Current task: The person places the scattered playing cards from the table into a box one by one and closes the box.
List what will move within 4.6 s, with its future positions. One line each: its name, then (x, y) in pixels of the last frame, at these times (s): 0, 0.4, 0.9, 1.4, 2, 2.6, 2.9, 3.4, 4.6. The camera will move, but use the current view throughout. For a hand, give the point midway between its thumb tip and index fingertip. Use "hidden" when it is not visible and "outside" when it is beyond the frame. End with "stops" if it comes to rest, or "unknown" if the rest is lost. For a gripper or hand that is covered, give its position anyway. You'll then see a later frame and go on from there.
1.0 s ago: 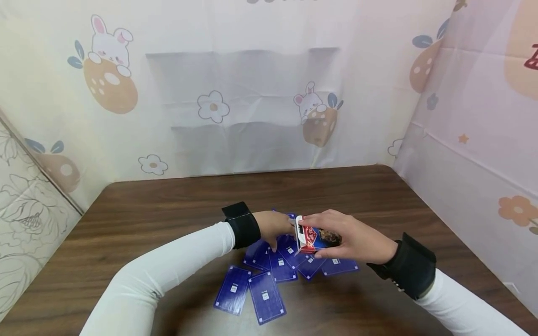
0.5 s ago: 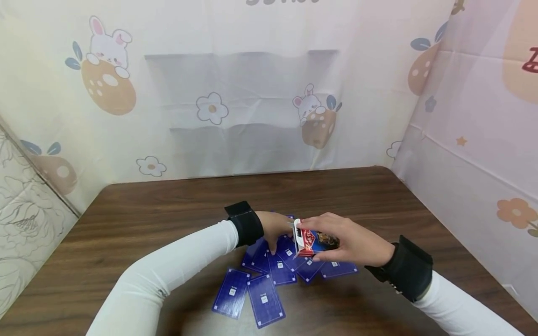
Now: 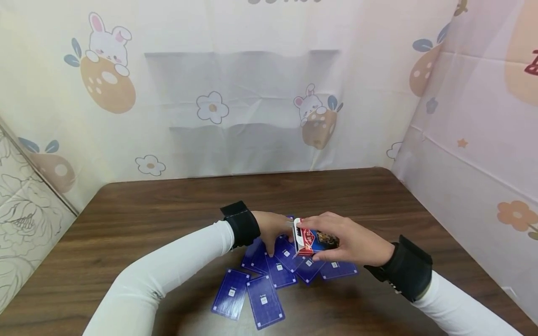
red and blue card box: (317, 241) (316, 240) (311, 237) (311, 237) (311, 238) (307, 238) (304, 237) (302, 237) (299, 235)
blue playing card: (287, 253) (279, 248) (263, 237) (260, 235) (265, 233) (267, 236) (272, 236) stops
left hand: (290, 250) (282, 246) (263, 239) (260, 239) (264, 238) (266, 240) (273, 241) (283, 242) (279, 239)
right hand: (315, 243) (315, 243) (310, 240) (309, 241) (309, 241) (305, 240) (302, 241) (300, 241) (298, 239)

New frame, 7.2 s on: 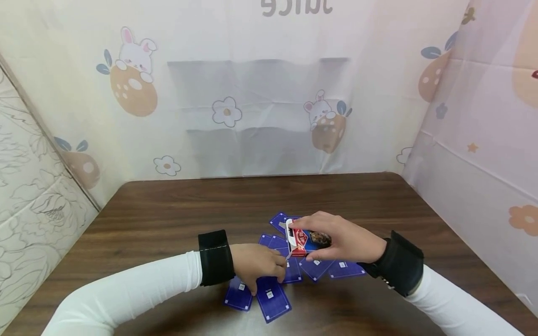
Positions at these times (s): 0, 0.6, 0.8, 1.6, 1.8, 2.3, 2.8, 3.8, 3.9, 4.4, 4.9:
blue playing card: (271, 295) (269, 278) (265, 261) (266, 230) (268, 229) (274, 232) (281, 235) (282, 236) (283, 236) (281, 239) hidden
left hand: (277, 292) (273, 276) (268, 260) (269, 234) (270, 234) (276, 236) (287, 241) (281, 239) (281, 239) (288, 241) (292, 241)

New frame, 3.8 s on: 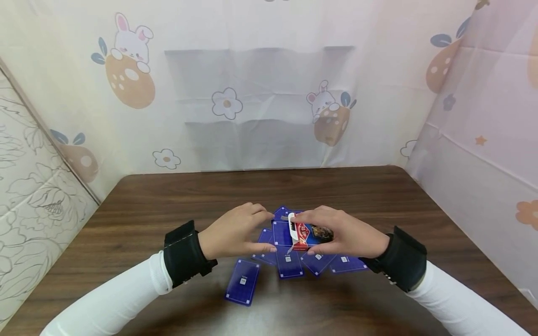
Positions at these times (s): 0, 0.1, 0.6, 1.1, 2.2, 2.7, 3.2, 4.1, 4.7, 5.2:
blue playing card: (288, 260) (288, 260) (288, 260) (288, 260) (288, 260) (288, 260) (290, 260) (288, 256) (274, 251) (264, 234)
left hand: (282, 236) (282, 236) (290, 238) (294, 238) (289, 256) (294, 253) (292, 253) (291, 251) (276, 247) (263, 238)

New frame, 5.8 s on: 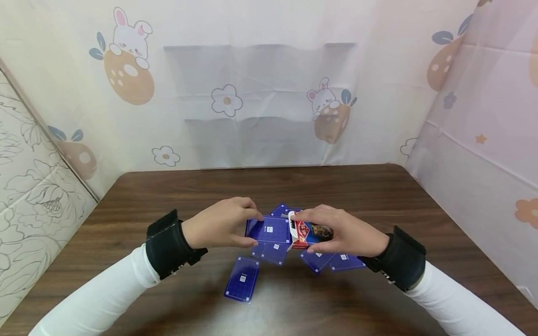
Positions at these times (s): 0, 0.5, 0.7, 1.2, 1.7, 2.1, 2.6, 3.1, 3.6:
blue playing card: (269, 230) (277, 233) (282, 234) (284, 237) (285, 235) (283, 237) hidden hidden hidden
left hand: (267, 235) (276, 239) (281, 240) (294, 242) (288, 239) (286, 242) (289, 243) (276, 234) (294, 227)
right hand: (310, 236) (308, 237) (307, 238) (308, 240) (308, 239) (305, 240) (305, 243) (314, 239) (321, 237)

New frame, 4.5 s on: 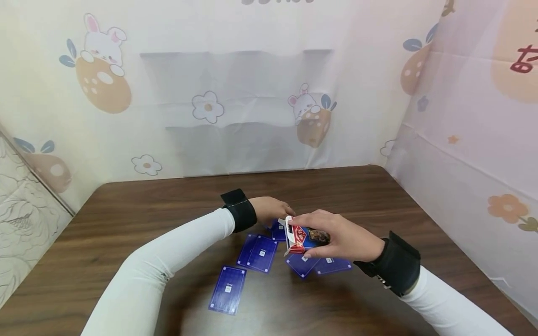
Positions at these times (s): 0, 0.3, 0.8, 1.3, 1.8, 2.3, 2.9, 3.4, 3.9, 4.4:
red and blue card box: (308, 238) (309, 239) (310, 239) (309, 239) (307, 237) (304, 236) (297, 234) stops
blue playing card: (281, 228) (281, 227) (278, 227) (274, 225) (264, 223) (253, 223) (251, 230) (256, 235) (266, 236) (269, 236)
left hand: (291, 226) (288, 226) (287, 228) (285, 226) (274, 224) (262, 224) (260, 233) (265, 238) (274, 240) (275, 238)
right hand: (308, 240) (309, 241) (310, 242) (309, 242) (305, 239) (303, 238) (296, 237) stops

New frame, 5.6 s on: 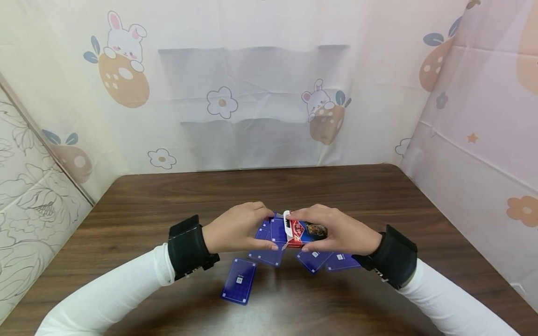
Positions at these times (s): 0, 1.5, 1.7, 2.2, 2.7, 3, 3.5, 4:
left hand: (284, 233) (276, 233) (273, 236) (265, 249) (253, 277) (251, 281) stops

